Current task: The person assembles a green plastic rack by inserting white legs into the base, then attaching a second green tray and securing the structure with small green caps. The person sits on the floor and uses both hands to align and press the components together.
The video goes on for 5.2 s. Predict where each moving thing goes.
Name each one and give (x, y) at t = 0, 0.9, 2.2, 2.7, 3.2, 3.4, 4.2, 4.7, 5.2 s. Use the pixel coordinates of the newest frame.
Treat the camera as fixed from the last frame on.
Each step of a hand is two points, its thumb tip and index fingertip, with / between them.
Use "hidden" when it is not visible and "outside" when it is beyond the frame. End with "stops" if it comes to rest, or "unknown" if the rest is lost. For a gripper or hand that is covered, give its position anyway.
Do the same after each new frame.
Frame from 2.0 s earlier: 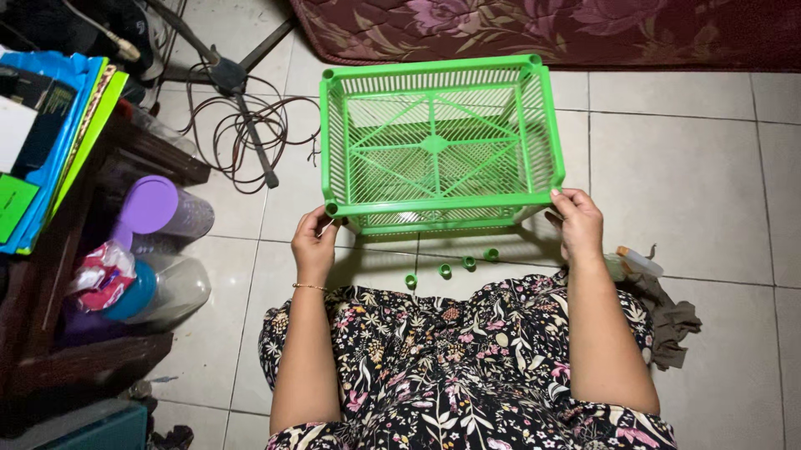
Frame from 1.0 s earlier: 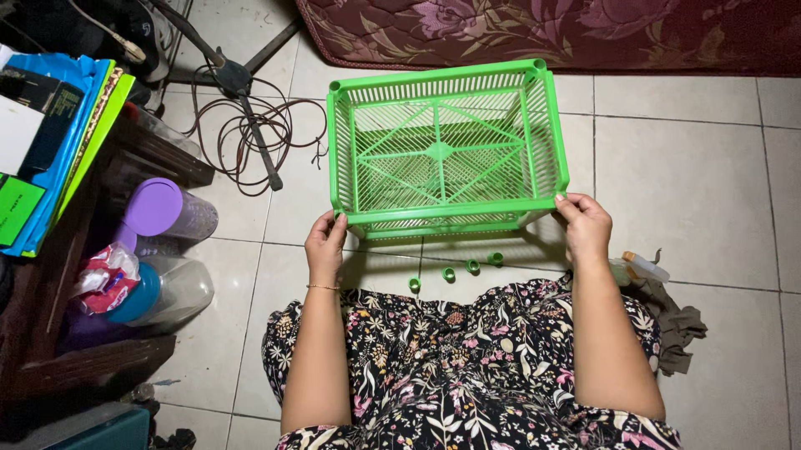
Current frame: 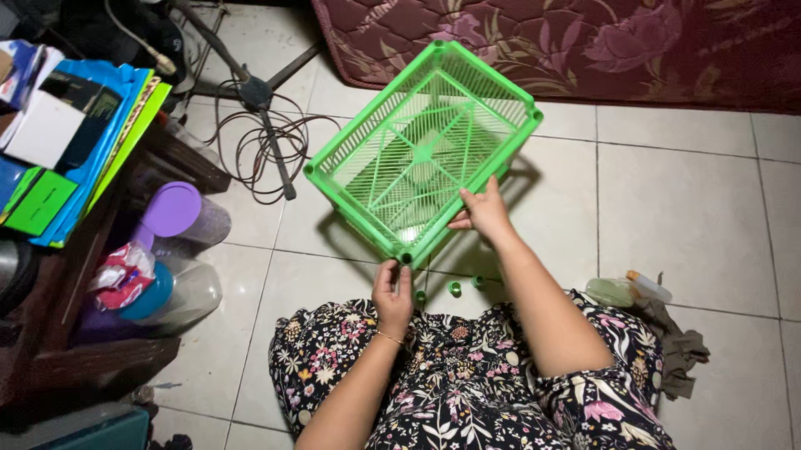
green two-tier plastic rack: (423, 155) (415, 159) (461, 160) (457, 159) (457, 159) (448, 158) (444, 166) (436, 172) (436, 178)
left hand: (407, 269)/(406, 264) (308, 183)/(310, 183) (361, 185)/(364, 184) (351, 181)/(351, 186) (353, 185)/(351, 184) (346, 206)/(346, 206) (355, 240)/(348, 235) (344, 229)/(336, 224) (319, 224)/(328, 218)
right hand: (463, 191)/(480, 172) (437, 229)/(435, 231) (504, 244)/(538, 211) (551, 211)/(559, 169) (554, 202)/(559, 158) (544, 185)/(549, 170) (520, 235)/(530, 229) (535, 194)/(547, 206) (554, 177)/(544, 199)

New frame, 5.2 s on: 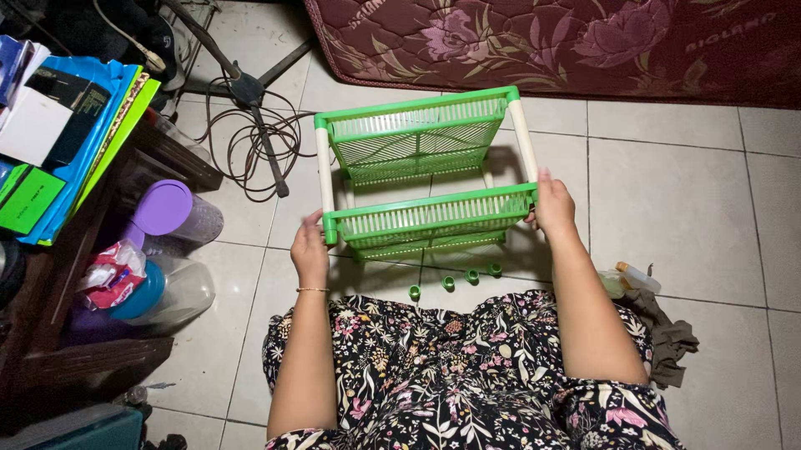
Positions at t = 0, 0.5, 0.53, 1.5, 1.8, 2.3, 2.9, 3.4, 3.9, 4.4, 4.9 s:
small green cap: (496, 270) (496, 270) (496, 270) (496, 270) (496, 270) (496, 270) (500, 277) (573, 223) (559, 220) stops
left hand: (310, 221)/(319, 214) (369, 253)/(352, 241) (366, 249)/(351, 240) (335, 232)/(327, 228) (337, 224)/(330, 220) (345, 238)/(338, 231) stops
right hand: (542, 170)/(532, 192) (495, 239)/(503, 228) (494, 240)/(502, 230) (529, 223)/(536, 216) (538, 213)/(545, 207) (504, 272)/(511, 264) (499, 280)/(501, 267) (578, 229)/(587, 224) (556, 229)/(566, 208) (552, 232)/(560, 215) (536, 235)/(563, 225)

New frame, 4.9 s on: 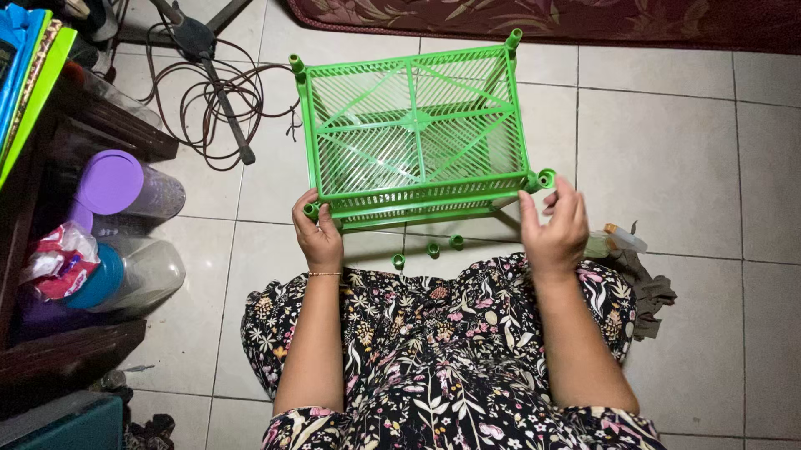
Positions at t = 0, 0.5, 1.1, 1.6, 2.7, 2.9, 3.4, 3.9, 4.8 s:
green two-tier plastic rack: (416, 135) (416, 135) (423, 127) (455, 119) (454, 113) (455, 113) (457, 121) (450, 124) (448, 138)
small green cap: (546, 179) (545, 179) (554, 163) (596, 132) (587, 139) stops
small green cap: (457, 241) (453, 236) (453, 233) (433, 226) (349, 205) (350, 205) (354, 209) (342, 233) (342, 233)
small green cap: (433, 250) (433, 250) (433, 250) (433, 250) hidden hidden hidden (432, 249) (380, 127)
left hand: (323, 204)/(314, 195) (325, 204)/(316, 195) (352, 212)/(320, 192) (379, 214)/(364, 191) (377, 214)/(363, 190) (377, 213)/(364, 190) (376, 217)/(366, 192) (367, 212)/(350, 189) (388, 243)/(369, 221)
right hand: (526, 194)/(553, 182) (458, 249)/(456, 242) (466, 240)/(463, 225) (446, 225)/(438, 203) (375, 213)/(366, 189) (374, 212)/(367, 186) (373, 209)/(370, 193) (435, 261)/(428, 247) (388, 131)/(392, 117)

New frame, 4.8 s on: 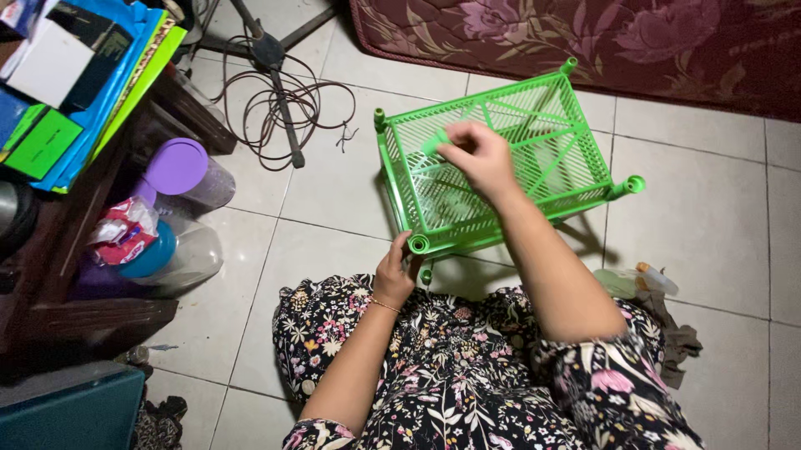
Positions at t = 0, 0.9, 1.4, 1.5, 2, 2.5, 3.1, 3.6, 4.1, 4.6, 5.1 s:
green two-tier plastic rack: (494, 162) (490, 155) (491, 154) (491, 155) (485, 158) (473, 168) (459, 193) (458, 193) (459, 192) (453, 188) (452, 182)
small green cap: (633, 185) (633, 185) (633, 185) (633, 185) (617, 195) (602, 214) (582, 266) (580, 263) (580, 263) (579, 256) (571, 277)
small green cap: (419, 244) (419, 244) (419, 244) (419, 244) (392, 225) (374, 229) (345, 252) (343, 249) (343, 249) (340, 247) (329, 252)
small green cap: (434, 144) (382, 96) (379, 109) (379, 109) (376, 87) (366, 89) (358, 106) (357, 105) (357, 105) (351, 104) (325, 87)
small green cap: (425, 275) (425, 275) (425, 275) (425, 275) hidden hidden (596, 145) (582, 110) (575, 117) (568, 109) (606, 107)
left hand: (422, 255)/(408, 231) (419, 254)/(407, 228) (420, 253)/(408, 228) (420, 253)/(409, 228) (397, 242)/(386, 211) (384, 244)/(380, 234) (367, 260)/(362, 256) (364, 259)/(361, 257) (364, 256)/(361, 252) (328, 215)/(334, 212) (340, 191)/(339, 170)
right hand: (442, 148)/(448, 137) (380, 108)/(376, 83) (382, 122)/(368, 102) (381, 121)/(371, 103) (410, 153)/(419, 128) (425, 294)/(424, 289) (603, 148)/(608, 137) (575, 118)/(586, 97) (568, 124)/(574, 108) (561, 180)/(552, 192) (567, 180)/(562, 171)

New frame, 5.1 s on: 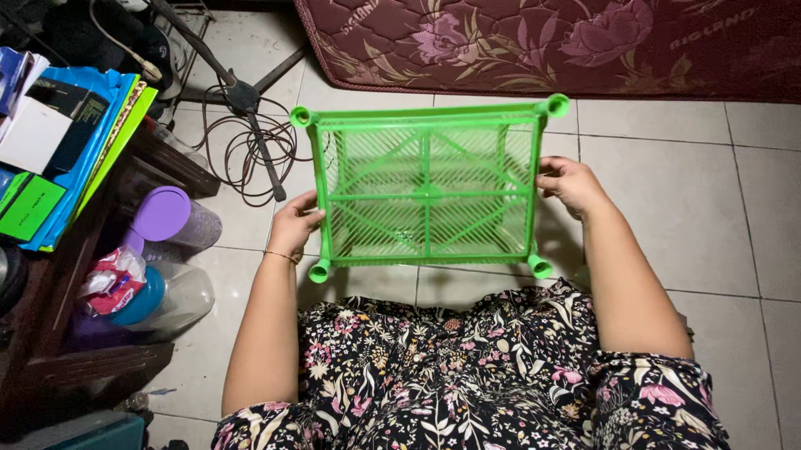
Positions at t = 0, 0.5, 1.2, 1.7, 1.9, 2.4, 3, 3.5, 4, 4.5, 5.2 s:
green two-tier plastic rack: (427, 191) (425, 173) (437, 204) (438, 206) (432, 193) (450, 166) (436, 166) (438, 164) (441, 164) (444, 162) (443, 170)
small green cap: (302, 117) (319, 264) hidden hidden hidden hidden hidden hidden hidden hidden hidden
small green cap: (557, 106) (533, 261) hidden hidden hidden hidden hidden hidden hidden hidden hidden
left hand: (322, 211)/(320, 192) (316, 196)/(323, 195) (329, 220)/(342, 215) (312, 237)/(319, 228) (333, 242)/(324, 226) (376, 236)/(358, 215) (382, 259)/(372, 240) (385, 254)/(380, 242) (388, 253)/(383, 240) (394, 256)/(391, 244) (444, 290)/(436, 270)
right hand: (535, 178)/(530, 170) (545, 182)/(534, 182) (518, 219)/(515, 213) (548, 248)/(557, 229) (539, 233)/(552, 201) (469, 239)/(507, 213) (502, 220)/(508, 193) (508, 216)/(512, 202) (471, 264)/(482, 233) (402, 292)/(411, 249) (504, 255)/(537, 225)

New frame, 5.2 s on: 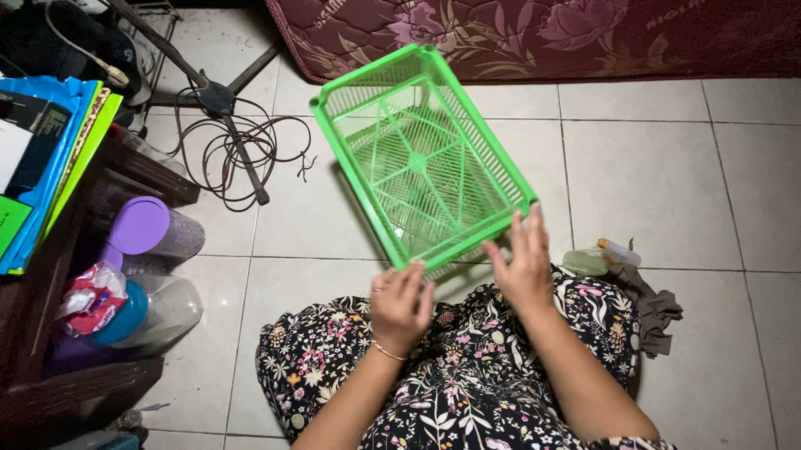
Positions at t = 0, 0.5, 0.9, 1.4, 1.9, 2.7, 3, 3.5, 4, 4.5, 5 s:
green two-tier plastic rack: (419, 162) (422, 167) (424, 160) (429, 149) (433, 148) (427, 206) (421, 198) (417, 197) (416, 196) (412, 187) (416, 139)
small green cap: hidden hidden hidden hidden hidden (514, 106) (511, 103) (506, 107) (506, 106) (504, 100) (544, 165)
small green cap: hidden hidden hidden hidden hidden (327, 117) (315, 116) (310, 128) (310, 125) (304, 117) (302, 188)
left hand: (429, 284)/(419, 265) (469, 305)/(460, 273) (353, 230)/(335, 215) (330, 195)/(318, 179) (332, 199)/(323, 185) (338, 295)/(330, 282) (340, 288)/(339, 284) (343, 280)/(334, 277) (285, 245)/(291, 244) (312, 194)/(312, 183) (327, 224)/(318, 214)
right hand: (487, 244)/(517, 211) (482, 241)/(519, 209) (521, 196)/(526, 155) (530, 167)/(535, 126) (537, 185)/(543, 169) (516, 282)/(529, 283) (508, 277)/(512, 275) (495, 262)/(501, 255) (557, 212)/(547, 214) (515, 168)/(511, 158) (515, 204)/(521, 189)

